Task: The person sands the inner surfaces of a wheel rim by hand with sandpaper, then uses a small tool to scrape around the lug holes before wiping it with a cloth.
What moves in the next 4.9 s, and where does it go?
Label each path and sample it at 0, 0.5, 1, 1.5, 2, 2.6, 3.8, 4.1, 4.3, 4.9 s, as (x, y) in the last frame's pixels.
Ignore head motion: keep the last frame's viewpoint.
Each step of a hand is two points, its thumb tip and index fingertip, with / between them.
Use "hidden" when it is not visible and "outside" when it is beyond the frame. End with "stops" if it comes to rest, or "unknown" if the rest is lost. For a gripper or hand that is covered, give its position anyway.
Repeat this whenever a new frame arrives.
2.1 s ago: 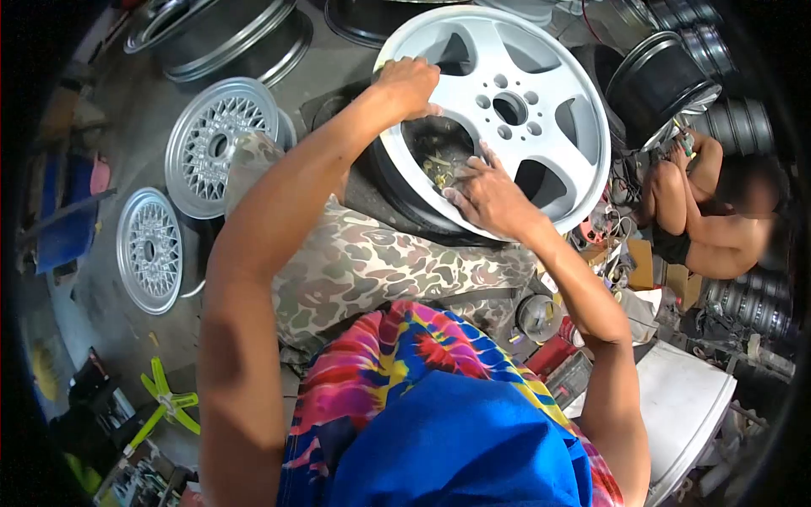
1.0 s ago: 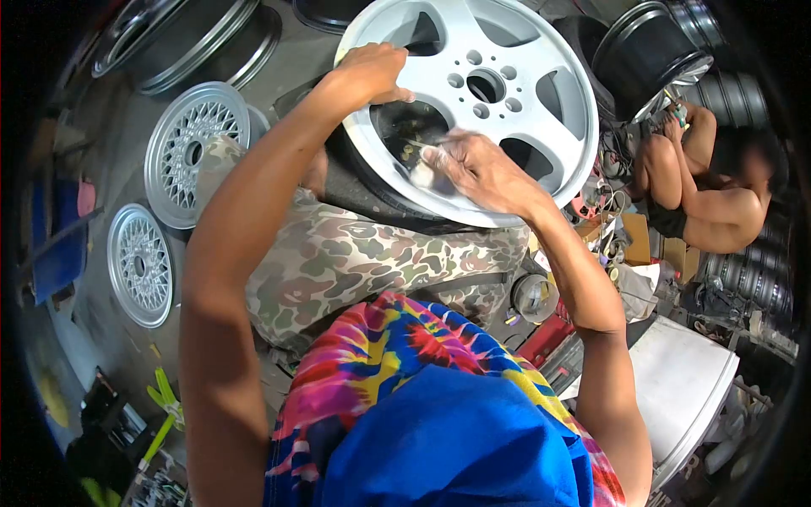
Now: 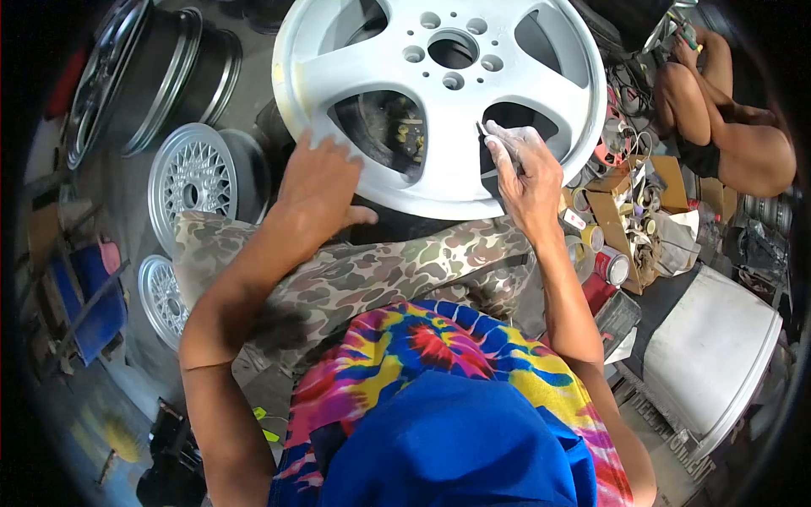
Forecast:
white five-spoke wheel rim: (447, 70) (441, 78) (430, 84) (437, 78) (439, 80) (436, 80) (441, 74) (444, 66) (446, 64) (441, 68)
grey sandpaper piece: (502, 139) (455, 168) (410, 191) (418, 190) (398, 183) (442, 161) (587, 77) (573, 80) (560, 70) (561, 93)
left hand: (365, 213)/(354, 159) (366, 202)/(338, 162) (365, 132)/(344, 113) (372, 131)/(349, 104) (344, 80)/(312, 65) (342, 79)/(327, 53) (357, 94)/(316, 55) (397, 95)/(359, 42) (403, 97)/(359, 42) (377, 27)/(353, 23)
right hand: (496, 140)/(497, 124) (464, 184)/(449, 161) (421, 195)/(415, 187) (409, 193)/(415, 197) (397, 194)/(407, 190) (453, 171)/(451, 165) (570, 73)/(570, 68) (559, 67)/(564, 72) (547, 59)/(551, 65) (552, 79)/(551, 87)

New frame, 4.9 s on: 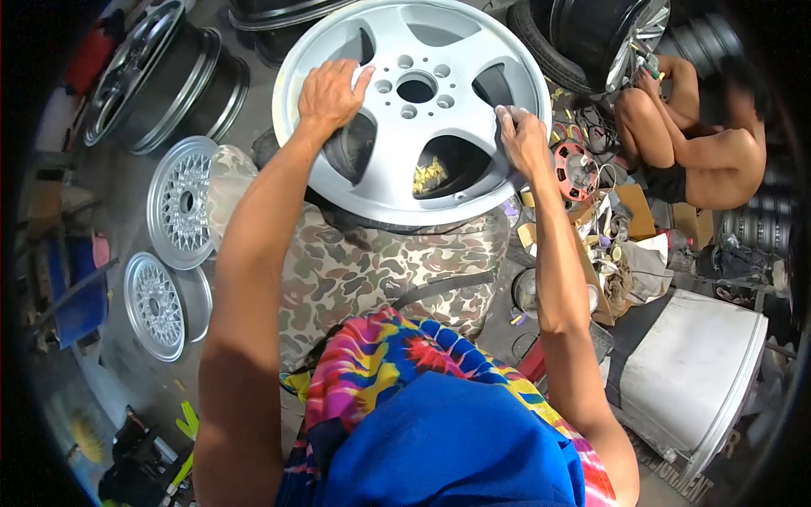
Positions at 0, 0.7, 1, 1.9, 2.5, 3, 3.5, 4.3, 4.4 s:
grey sandpaper piece: (509, 118) (438, 189) (402, 181) (408, 164) (401, 180) (401, 191) (405, 183) (398, 169) (406, 176)
left hand: (368, 65)/(352, 61) (390, 72)/(386, 63) (390, 75)/(384, 65) (398, 82)/(381, 72) (388, 83)/(377, 78) (387, 81)/(379, 75) (388, 85)/(377, 76) stops
right hand: (500, 106)/(503, 114) (443, 189)/(439, 182) (404, 196)/(411, 190) (397, 189)/(402, 176) (406, 197)/(402, 185) (409, 198)/(401, 190) (414, 193)/(412, 187) (407, 184)/(410, 176) (414, 183)/(414, 177)

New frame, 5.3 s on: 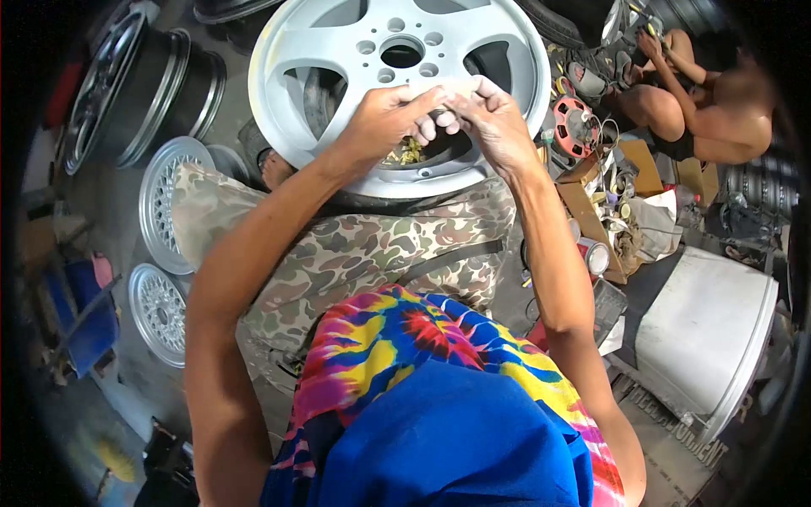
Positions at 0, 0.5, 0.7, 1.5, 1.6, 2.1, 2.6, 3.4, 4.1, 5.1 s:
grey sandpaper piece: (456, 96) (501, 75) (500, 77) (495, 76) (495, 77) (497, 77) (495, 78) (496, 77) (496, 78) (509, 78)
small whitish sanding pad: (431, 101) hidden hidden hidden hidden (454, 158) (443, 164) (461, 140) hidden (444, 85)
left hand: (441, 92)/(449, 112) (392, 177)/(393, 170) (406, 172)/(409, 165) (430, 172)/(430, 163) (437, 171)/(434, 160) (453, 155)/(445, 147) (444, 170)/(437, 158) (468, 142)/(459, 140) (410, 171)/(406, 171) (447, 84)/(441, 79)
right hand: (448, 91)/(447, 88) (491, 74)/(504, 78) (491, 76)/(505, 80) (487, 76)/(500, 79) (486, 74)/(499, 79) (489, 77)/(500, 78) (485, 75)/(497, 78) (484, 73)/(499, 79) (487, 73)/(498, 76) (494, 67)/(492, 73)

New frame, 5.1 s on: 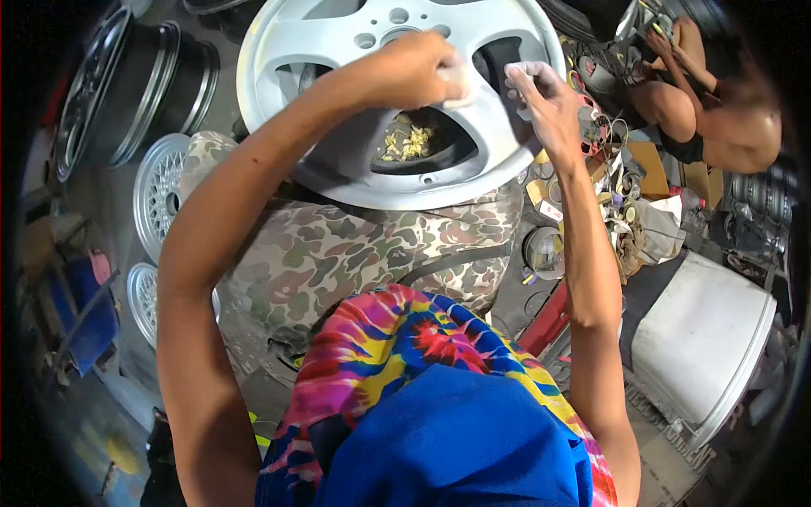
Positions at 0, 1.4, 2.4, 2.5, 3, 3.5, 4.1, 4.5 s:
white five-spoke wheel rim: (398, 66) (399, 75) (377, 79) (375, 82) (375, 80) (375, 78) (374, 79) (382, 77)
grey sandpaper piece: (526, 79) (509, 142) (434, 164) (433, 160) (398, 167) (418, 167) (421, 171) (440, 165)
small whitish sanding pad: (457, 84) (441, 151) hidden hidden hidden (396, 54) (391, 49) (403, 54)
left hand: (462, 83)/(454, 76) (419, 147)/(431, 147) (393, 56)/(400, 50) (395, 62)/(406, 49) (391, 55)/(404, 42) (388, 50)/(400, 43) (378, 47)/(382, 48) (384, 52)/(389, 53)
right hand: (512, 67)/(508, 72) (518, 164)/(509, 135) (435, 163)/(439, 153) (433, 169)/(434, 158) (398, 175)/(400, 168) (426, 181)/(424, 177) (434, 190)/(431, 182) (450, 168)/(453, 163)

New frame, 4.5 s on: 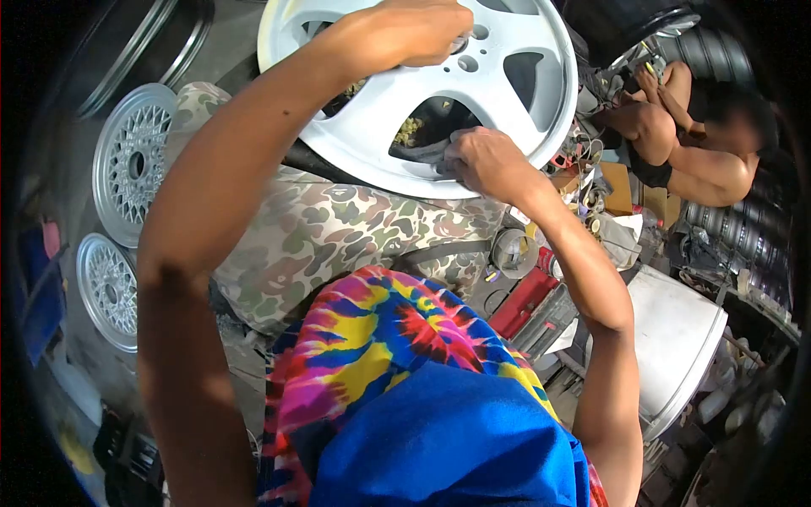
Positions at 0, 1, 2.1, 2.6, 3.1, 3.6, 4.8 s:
white five-spoke wheel rim: (430, 58) (429, 57) (432, 55) (430, 53) (435, 54) (441, 42) (433, 50)
grey sandpaper piece: (450, 157) (436, 158) (460, 159) (428, 153) (550, 90) (522, 86) (401, 151)
small whitish sanding pad: (459, 42) hidden (404, 2) outside (329, 46) (299, 88) hidden
left hand: (442, 34)/(443, 37) (428, 34)/(434, 32) outside outside outside (314, 49)/(308, 63) (351, 75)/(346, 63)
right hand: (460, 162)/(462, 158) (453, 166)/(439, 162) (466, 176)/(456, 167) (430, 161)/(425, 157) (547, 75)/(539, 72) (515, 73)/(512, 70) (417, 157)/(416, 155)

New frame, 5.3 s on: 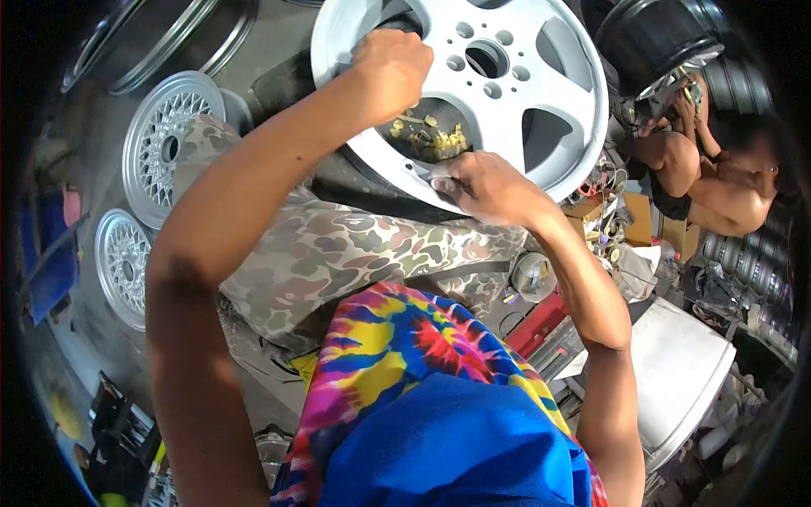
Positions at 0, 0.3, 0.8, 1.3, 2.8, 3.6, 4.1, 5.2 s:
grey sandpaper piece: (442, 179) (428, 166) (460, 184) (471, 188) (486, 183) (460, 183) (468, 190) (388, 136)
left hand: (397, 82)/(399, 76) (404, 84)/(405, 74) (409, 78)/(412, 68) (407, 73)/(409, 66) (409, 215)/(397, 180) (392, 200)/(390, 169) (370, 118)/(380, 115) (371, 68)/(359, 58)
right hand: (445, 185)/(440, 185) (432, 173)/(428, 171) (477, 185)/(476, 183) (479, 190)/(479, 188) (514, 190)/(483, 171) (467, 188)/(463, 191) (467, 193)/(452, 184) (390, 140)/(402, 149)

